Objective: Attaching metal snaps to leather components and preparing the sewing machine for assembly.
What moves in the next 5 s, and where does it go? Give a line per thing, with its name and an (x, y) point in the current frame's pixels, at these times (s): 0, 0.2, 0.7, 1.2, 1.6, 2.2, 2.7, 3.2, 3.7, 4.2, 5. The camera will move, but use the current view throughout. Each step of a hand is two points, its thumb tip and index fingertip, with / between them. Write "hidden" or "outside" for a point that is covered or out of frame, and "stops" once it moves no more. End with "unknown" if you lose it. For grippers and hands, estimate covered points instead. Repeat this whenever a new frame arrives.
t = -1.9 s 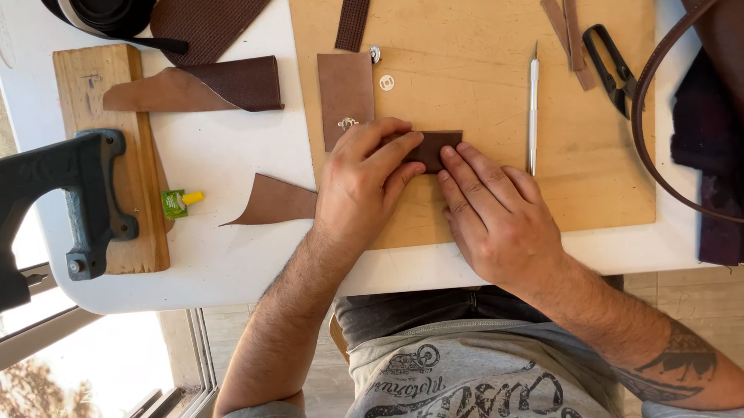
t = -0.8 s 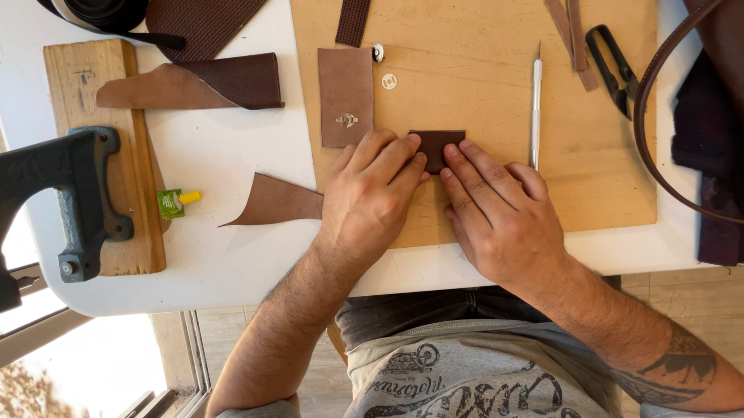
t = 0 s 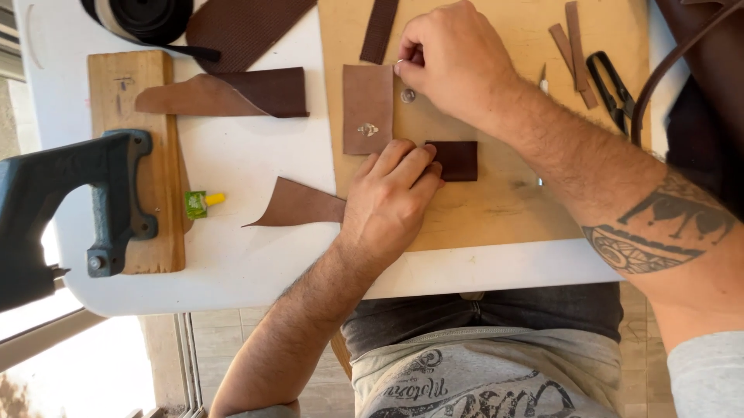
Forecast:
metal magnetic snap with prongs: (399, 65) (433, 92) (457, 158) (457, 157) hidden hidden hidden hidden hidden hidden hidden
left hand: (436, 167)/(432, 166) (437, 168)/(431, 166) (441, 167)/(434, 161) (443, 158)/(425, 163) (445, 167)/(428, 165) (449, 164)/(432, 160) (449, 167)/(430, 151) (445, 164)/(442, 151) (444, 160)/(442, 153) (449, 189)/(450, 166) (450, 164)/(443, 141)
right hand: (402, 63)/(405, 68) (434, 88)/(438, 86) (460, 149)/(452, 153) (460, 151)/(455, 153) (508, 158)/(504, 157) (492, 209)/(470, 191) (492, 210)/(495, 219) (509, 212)/(512, 221) (503, 213)/(500, 216) stops

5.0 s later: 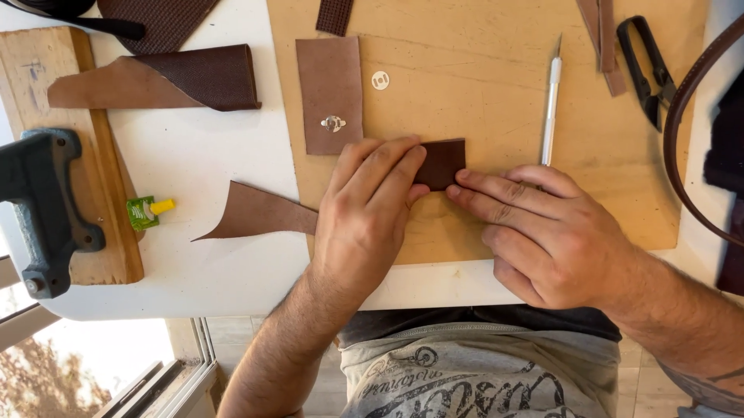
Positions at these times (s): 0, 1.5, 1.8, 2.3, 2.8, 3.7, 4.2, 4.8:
metal magnetic snap with prongs: hidden hidden hidden hidden (493, 226) (444, 159) (441, 172) (439, 169)
left hand: (429, 176)/(420, 146) (422, 159)/(406, 181) (419, 166)/(414, 173) (421, 177)/(406, 188) (413, 185)/(419, 180) (455, 225)/(430, 186) (487, 246)/(434, 179) (492, 257)/(436, 181)
right hand: (492, 236)/(495, 240) (476, 237)/(482, 234) (479, 235)/(481, 234) (483, 235)/(486, 235) (499, 222)/(496, 228) (453, 149)/(446, 151) (449, 159)/(442, 162) (445, 157)/(433, 157)

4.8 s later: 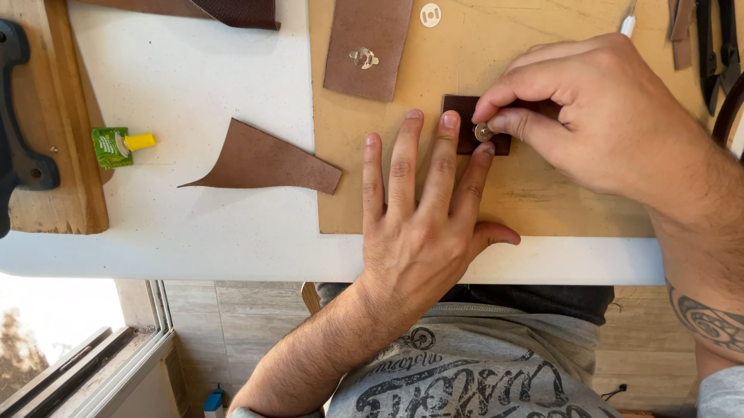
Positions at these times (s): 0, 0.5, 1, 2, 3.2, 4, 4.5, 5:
metal magnetic snap with prongs: (482, 132) (476, 131) (478, 128) (490, 115) (472, 126) stops
right hand: (491, 119)/(478, 118) (484, 113)/(472, 116) (491, 116)/(474, 110) (490, 104)/(497, 105) (479, 131)/(491, 137) (491, 144)/(486, 137) (493, 145)/(485, 135) (494, 155)/(484, 135)

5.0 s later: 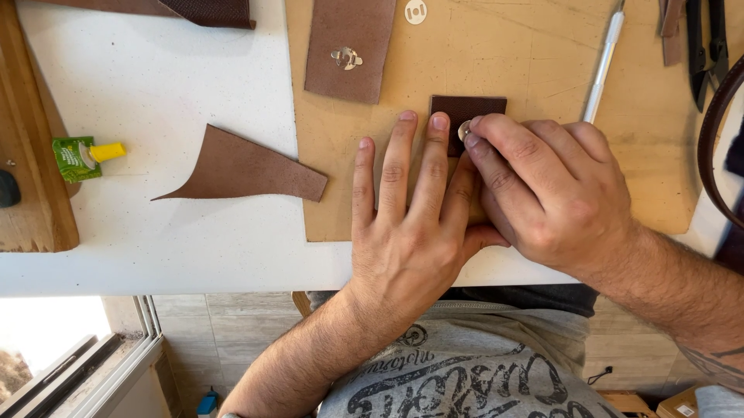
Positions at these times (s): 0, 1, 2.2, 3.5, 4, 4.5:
dark brown leather rectangle: (466, 121) (466, 122) (468, 122) (489, 140) (493, 155) (480, 146)
metal magnetic snap with prongs: (465, 130) (465, 127) (468, 120) (523, 9) stops
silver craft knife: (603, 66) (603, 66) (603, 66) (655, 45) (733, 111) (682, 91)
left hand: (529, 231)/(465, 150) (529, 229)/(467, 145) (529, 222)/(472, 142) (474, 172)/(456, 148) (470, 140)/(443, 137) (484, 221)/(464, 166)
right hand: (483, 154)/(473, 134) (488, 153)/(471, 128) (486, 122)/(480, 121) (652, 82)/(623, 48) (662, 93)/(722, 79) (672, 209)/(641, 165)

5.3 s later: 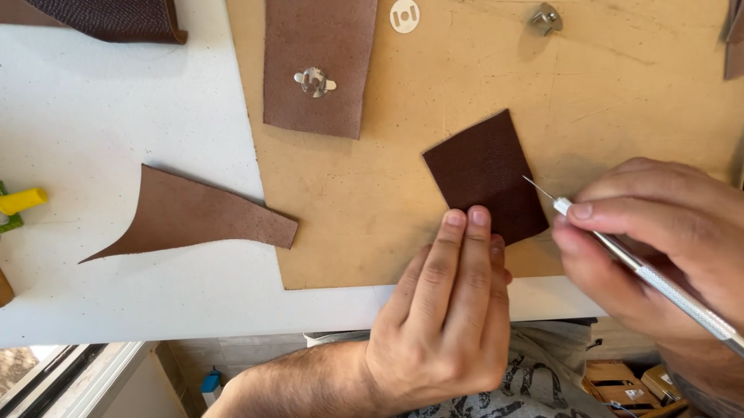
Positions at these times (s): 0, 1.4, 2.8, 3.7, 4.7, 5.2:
silver craft knife: (645, 272) (614, 264) (603, 268) (618, 270) stops
left hand: (505, 267)/(492, 245) (476, 214)/(478, 199) (492, 207)/(499, 189) (490, 210)/(500, 191) (491, 212)/(501, 193) (491, 216)/(502, 196)
right hand: (559, 228)/(573, 206) (529, 182)/(530, 185) (528, 186)/(521, 175) (538, 189)/(534, 171) (528, 182)/(524, 176) (531, 184)/(526, 182)

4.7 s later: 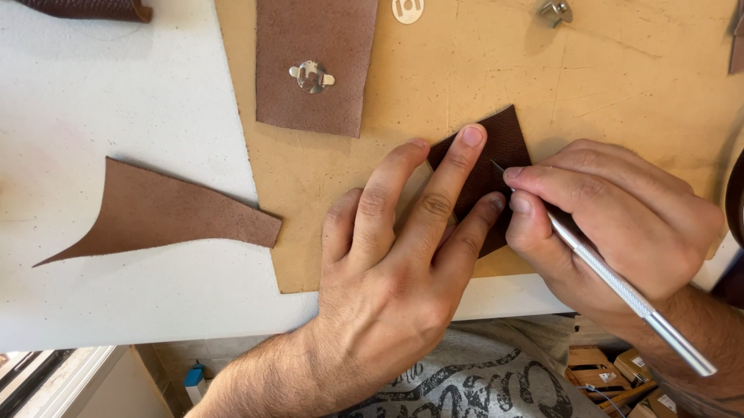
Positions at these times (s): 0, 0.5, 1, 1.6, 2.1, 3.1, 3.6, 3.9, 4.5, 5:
silver craft knife: (610, 276) (614, 276) (607, 270) (614, 277) (644, 268) (615, 259) (614, 262) (610, 270) (609, 275) (613, 277)
left hand: (483, 211)/(493, 190) (483, 215)/(494, 194) (487, 210)/(493, 190) (484, 210)/(494, 188) (464, 211)/(481, 190) (464, 215)/(458, 203) (459, 202)/(449, 220) (464, 213)/(452, 228) (449, 200)/(442, 236) (452, 197)/(444, 228)
right hand: (522, 179)/(517, 172) (525, 181)/(519, 178) (523, 183)/(515, 173) (524, 178)/(518, 175) (561, 199)/(554, 176) (507, 188)/(513, 177) (509, 187)/(510, 175) (507, 186)/(506, 177) (507, 188)/(507, 179) (512, 194)/(512, 181)

